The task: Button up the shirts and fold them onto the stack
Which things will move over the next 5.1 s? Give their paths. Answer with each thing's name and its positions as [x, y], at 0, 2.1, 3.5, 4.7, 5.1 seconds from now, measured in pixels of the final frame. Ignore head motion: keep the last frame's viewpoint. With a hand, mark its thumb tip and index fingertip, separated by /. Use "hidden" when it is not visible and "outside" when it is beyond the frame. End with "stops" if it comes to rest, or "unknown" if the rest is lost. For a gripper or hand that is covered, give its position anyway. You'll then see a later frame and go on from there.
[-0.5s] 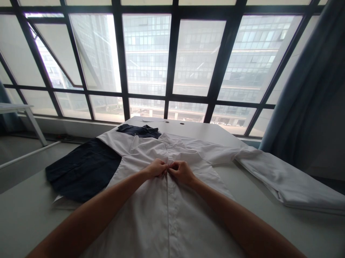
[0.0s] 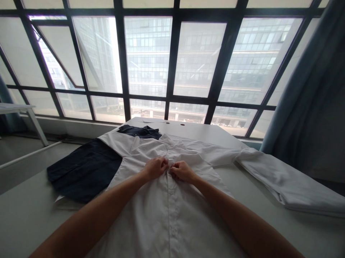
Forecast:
white button-up shirt: [170, 185] [171, 181] [171, 182] [170, 182] [171, 178]
left hand: [167, 165]/[167, 165] [173, 155]/[170, 159] [170, 156]/[170, 158] [166, 157]/[164, 152] [165, 157]/[164, 153]
right hand: [172, 170]/[172, 174] [172, 158]/[170, 160] [172, 157]/[172, 159] [203, 149]/[201, 148] [227, 150]/[237, 148]

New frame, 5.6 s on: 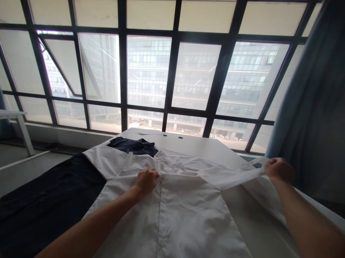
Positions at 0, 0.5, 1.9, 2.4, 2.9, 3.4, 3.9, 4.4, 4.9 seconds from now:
white button-up shirt: [164, 204] [180, 211] [180, 207] stops
left hand: [158, 174]/[157, 179] [176, 187]/[174, 185] [165, 160]/[166, 162] [163, 161]/[163, 161] [166, 158]/[164, 158] [166, 159]/[165, 155] [168, 165]/[166, 159] [168, 160]/[167, 158] [169, 159]/[165, 158]
right hand: [271, 161]/[271, 160] [265, 168]/[266, 162] [173, 168]/[173, 170] [174, 165]/[175, 160] [187, 167]/[189, 151] [185, 157]/[193, 165] [190, 156]/[188, 158] [181, 160]/[178, 160] [177, 162]/[177, 165]

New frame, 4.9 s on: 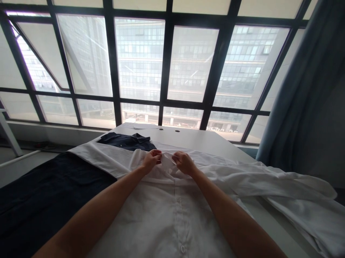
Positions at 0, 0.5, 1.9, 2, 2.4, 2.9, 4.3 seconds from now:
left hand: [164, 154]/[161, 153] [164, 152]/[163, 153] [160, 160]/[166, 156] [160, 160]/[166, 156] [162, 158]/[164, 157] [168, 160]/[169, 160] [168, 163]/[168, 164]
right hand: [174, 157]/[173, 160] [174, 157]/[177, 162] [170, 163]/[169, 162] [170, 163]/[169, 159] [170, 161]/[176, 163] [181, 161]/[179, 155] [184, 157]/[182, 153]

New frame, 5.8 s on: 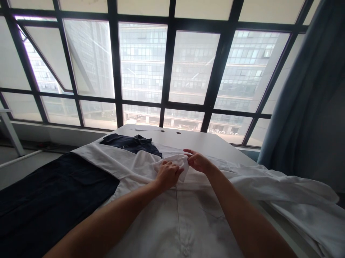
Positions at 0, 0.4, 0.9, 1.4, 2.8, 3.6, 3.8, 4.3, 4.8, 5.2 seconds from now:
white button-up shirt: [179, 206] [179, 205] [179, 204] [179, 202] [178, 204] [179, 202] [180, 211] [179, 203] [180, 208] [181, 222]
left hand: [183, 169]/[179, 175] [183, 174]/[178, 176] [182, 176]/[178, 176] [181, 176]/[179, 175] [146, 153]/[144, 153] [134, 159]/[130, 155] [116, 158]/[107, 157] [104, 154]/[97, 157] unknown
right hand: [190, 162]/[185, 150] [189, 165]/[183, 162] [189, 167]/[184, 168] [190, 163]/[186, 166] [213, 173]/[216, 173] [193, 183]/[193, 172] [196, 198]/[197, 185] [196, 199]/[197, 186] [196, 199]/[197, 186] [213, 184]/[203, 179]

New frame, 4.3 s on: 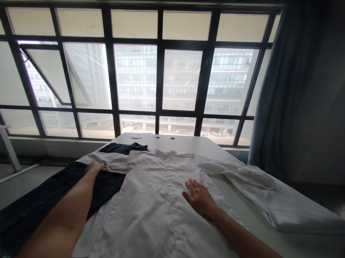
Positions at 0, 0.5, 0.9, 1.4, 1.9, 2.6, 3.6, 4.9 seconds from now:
white button-up shirt: [171, 198] [172, 202] [172, 211] [174, 214] [172, 209] [174, 214] [171, 204] [172, 199]
right hand: [184, 193]/[186, 183] [184, 193]/[186, 183] [196, 179]/[190, 176] [203, 180]/[207, 173] [201, 190]/[194, 182] [207, 218]/[208, 210] [195, 220]/[188, 206] [183, 242]/[171, 216]

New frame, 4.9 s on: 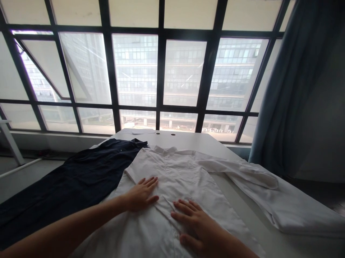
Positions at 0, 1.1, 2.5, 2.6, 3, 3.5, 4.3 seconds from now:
white button-up shirt: [170, 197] [164, 201] [167, 220] [167, 218] [167, 213] [167, 215] [168, 201]
left hand: [157, 198]/[160, 183] [143, 170]/[141, 163] [126, 235]/[140, 201] [124, 240]/[139, 206] [130, 219]/[130, 208] outside/[161, 226] [160, 226]/[167, 201]
right hand: [181, 242]/[169, 214] [181, 222]/[175, 203] outside outside [174, 227]/[172, 200] [175, 234]/[176, 197] [181, 165]/[186, 159]

